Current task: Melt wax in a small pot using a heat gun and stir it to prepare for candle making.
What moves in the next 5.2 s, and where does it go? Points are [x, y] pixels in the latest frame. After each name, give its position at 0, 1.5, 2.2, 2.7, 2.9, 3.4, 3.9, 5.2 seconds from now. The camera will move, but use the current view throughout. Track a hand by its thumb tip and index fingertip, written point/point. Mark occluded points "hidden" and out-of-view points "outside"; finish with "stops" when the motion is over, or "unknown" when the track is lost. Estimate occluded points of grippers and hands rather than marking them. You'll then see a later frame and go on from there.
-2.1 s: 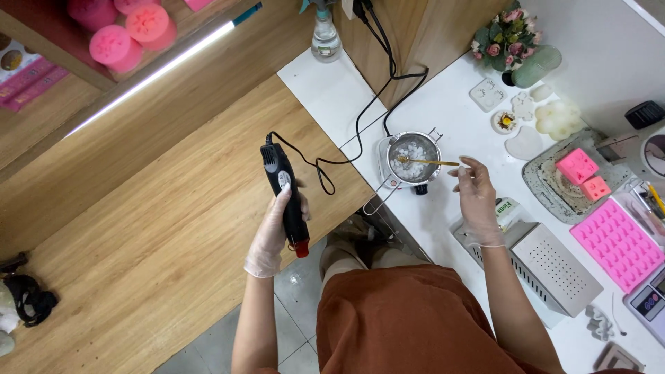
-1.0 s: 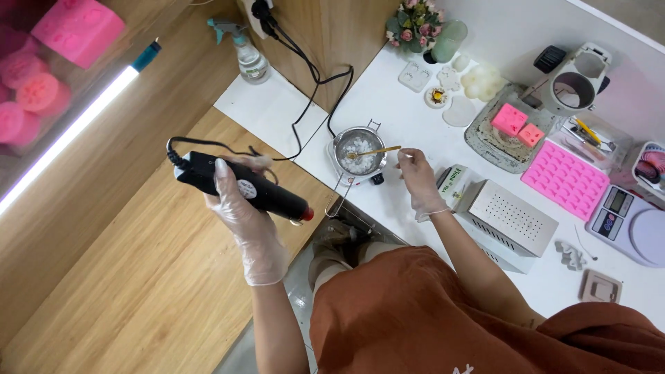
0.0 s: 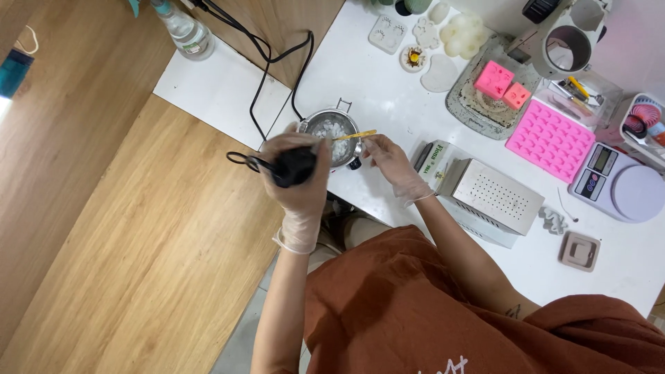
black heat gun with red nozzle: [298, 164] [282, 153] [287, 147] [283, 148] [281, 147] [280, 148] [278, 149] [295, 138]
left hand: [312, 136]/[286, 135] [281, 149]/[257, 152] [285, 143]/[264, 147] [284, 142]/[261, 147] [282, 142]/[259, 147] [281, 143]/[257, 147] [279, 144]/[255, 149] [293, 129]/[274, 131]
right hand: [366, 141]/[361, 146] [365, 131]/[361, 129] [369, 136]/[367, 134] stops

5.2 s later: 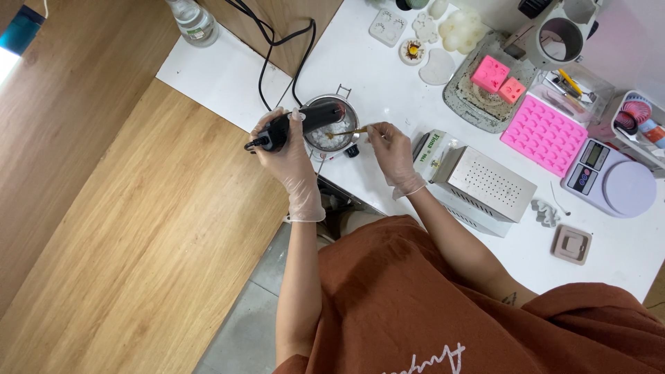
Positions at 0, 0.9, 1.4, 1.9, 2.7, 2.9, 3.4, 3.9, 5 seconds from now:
black heat gun with red nozzle: [297, 124] [298, 121] [323, 126] [364, 136] [369, 104] [371, 103] [368, 110] [368, 108] [363, 83]
left hand: [295, 115]/[276, 116] [303, 113]/[280, 112] [341, 121]/[315, 105] [388, 163]/[397, 143] [278, 93]/[276, 61] [287, 84]/[293, 54] [273, 82]/[299, 81] [269, 86]/[290, 75] [294, 87]/[306, 69]
right hand: [369, 130]/[368, 129] [370, 132]/[369, 131] [358, 137]/[384, 95] [353, 148]/[365, 125] [355, 104]/[363, 94] [357, 102]/[366, 92] [353, 109]/[363, 99] [352, 107]/[361, 99] [346, 81]/[353, 87]

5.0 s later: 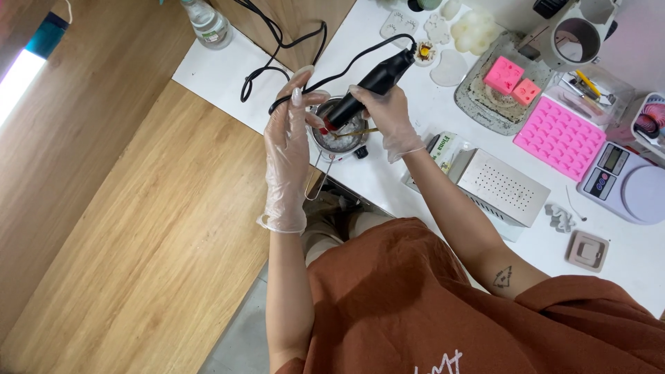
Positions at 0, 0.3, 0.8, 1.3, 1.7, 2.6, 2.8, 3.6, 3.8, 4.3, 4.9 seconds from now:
black heat gun with red nozzle: [369, 89] [366, 93] [365, 91] [365, 90] [360, 79] [337, 86] [337, 88] [347, 80] [379, 85] [384, 92] [380, 93]
left hand: [300, 93]/[312, 76] [299, 91]/[319, 91] [296, 89]/[321, 95] [292, 95]/[311, 86] [281, 96]/[301, 88] [237, 129]/[261, 117] [232, 134]/[256, 123] [232, 137]/[255, 127] [246, 133]/[271, 122] [258, 127]/[285, 118] [254, 128]/[281, 117]
right hand: [352, 87]/[359, 94] [351, 87]/[360, 93] [349, 84]/[355, 90] [349, 84]/[360, 84] [341, 79]/[352, 77] [322, 101]/[337, 87] [322, 101]/[335, 88] [335, 96]/[349, 78] [354, 95]/[371, 83] [362, 99]/[380, 90] [357, 101]/[376, 91]

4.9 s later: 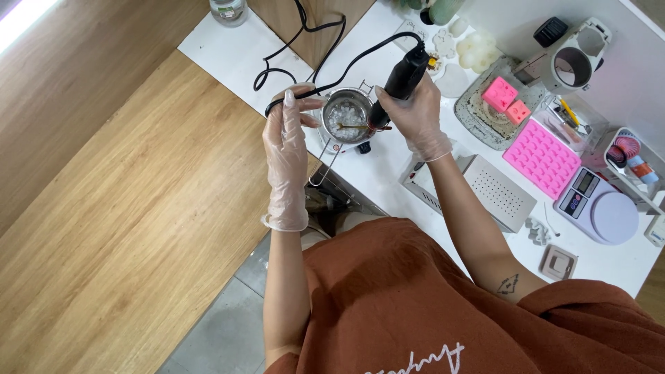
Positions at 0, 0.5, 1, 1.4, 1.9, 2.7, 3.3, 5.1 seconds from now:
black heat gun with red nozzle: [399, 86] [399, 85] [395, 86] [399, 86] [395, 93] [387, 97] [384, 84] [378, 88]
left hand: [288, 95]/[312, 90] [287, 94]/[312, 90] [288, 93]/[312, 88] [298, 86]/[318, 84] [307, 90]/[326, 87] [295, 95]/[314, 93] [345, 92]/[334, 59] unknown
right hand: [376, 91]/[395, 84] [377, 90]/[393, 82] [373, 90]/[390, 82] [379, 89]/[395, 84] [385, 96]/[399, 87] [370, 101]/[381, 94] [364, 92]/[381, 81] [361, 100]/[379, 81]

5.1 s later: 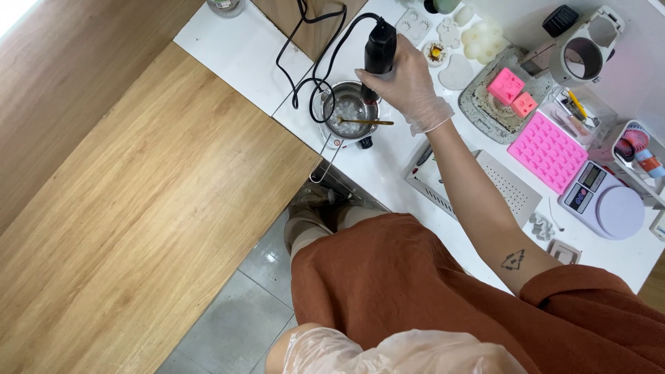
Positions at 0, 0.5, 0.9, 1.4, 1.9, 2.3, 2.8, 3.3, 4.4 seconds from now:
black heat gun with red nozzle: [378, 61] [372, 65] [367, 69] [363, 68] [349, 76] stops
right hand: [360, 74]/[380, 53] [354, 78]/[373, 63] [350, 86]/[367, 62] [347, 86]/[364, 60] [337, 94]/[348, 66] [339, 95]/[349, 73] stops

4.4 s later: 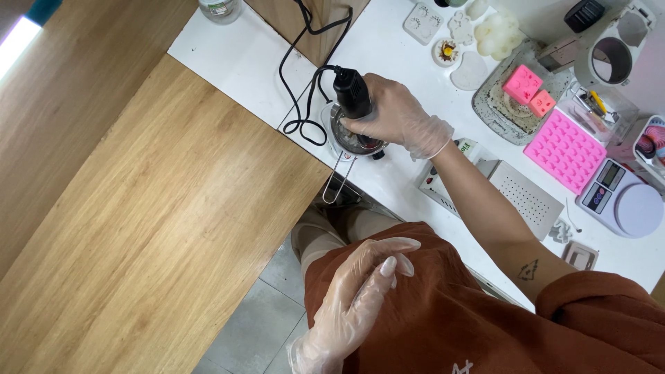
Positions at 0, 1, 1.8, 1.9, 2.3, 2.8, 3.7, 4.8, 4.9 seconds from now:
black heat gun with red nozzle: [355, 105] [354, 105] [353, 105] [354, 105] [356, 100] [358, 96] [363, 75] [328, 91] [331, 91]
thin gold stirring spoon: [379, 139] [379, 139] [379, 139] [379, 139] [379, 139] [379, 139] [379, 139] [370, 130] [369, 127]
left hand: [392, 262]/[411, 245] [387, 262]/[408, 247] [386, 262]/[406, 247] [384, 264]/[407, 248] [386, 265]/[408, 249] [377, 245]/[394, 225] [377, 95]/[344, 50] [336, 90]/[311, 65] [338, 90]/[312, 66]
right hand: [347, 125]/[358, 95] [345, 124]/[356, 93] [344, 123]/[357, 91] [344, 123]/[357, 91] [348, 118]/[358, 86] [347, 116]/[361, 84] [345, 102]/[355, 66] [389, 123]/[396, 129] [386, 127]/[395, 133]

